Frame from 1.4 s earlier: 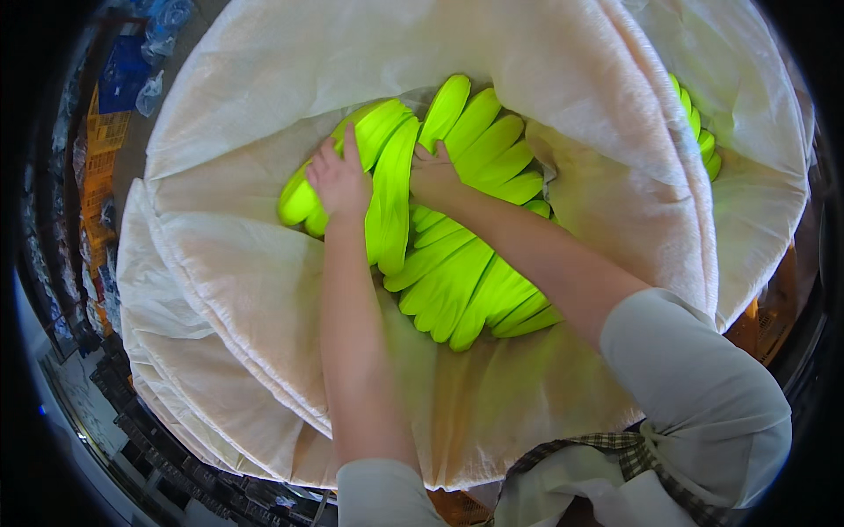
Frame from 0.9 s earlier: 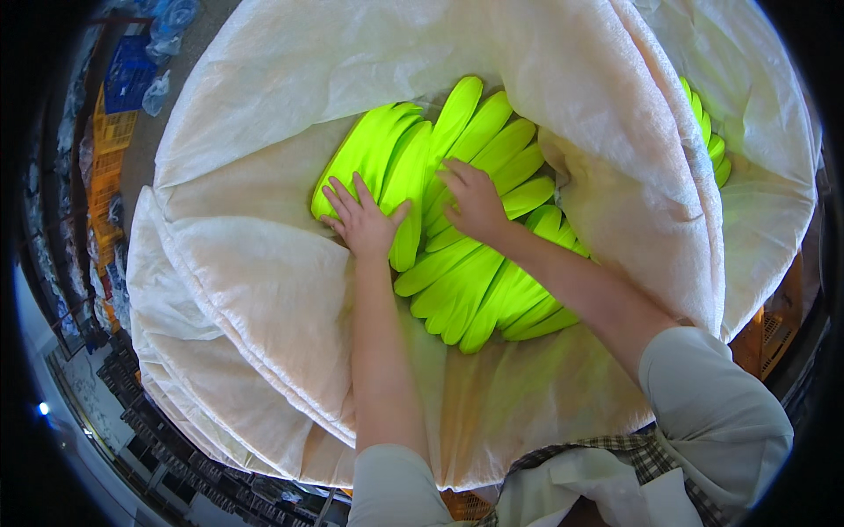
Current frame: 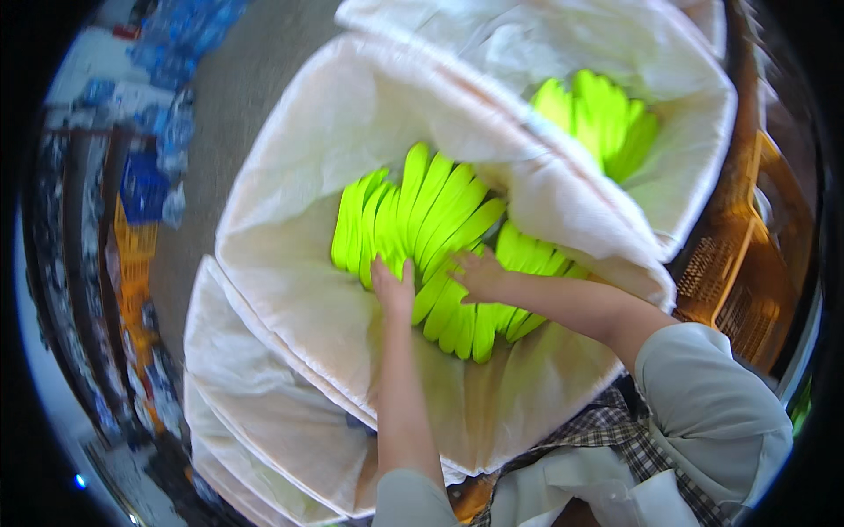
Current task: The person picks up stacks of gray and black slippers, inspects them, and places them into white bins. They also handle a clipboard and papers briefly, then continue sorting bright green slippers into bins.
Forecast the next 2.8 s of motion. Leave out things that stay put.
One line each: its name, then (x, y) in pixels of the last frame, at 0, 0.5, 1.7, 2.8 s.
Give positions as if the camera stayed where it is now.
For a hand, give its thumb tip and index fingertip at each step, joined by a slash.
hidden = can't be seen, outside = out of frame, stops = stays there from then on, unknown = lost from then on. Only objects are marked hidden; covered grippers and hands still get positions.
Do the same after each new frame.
left hand: (409, 262)/(375, 254) (493, 330)/(472, 301) (743, 301)/(749, 277) (781, 167)/(783, 158)
right hand: (465, 305)/(451, 272) (699, 359)/(695, 346) (776, 423)/(778, 429) unknown

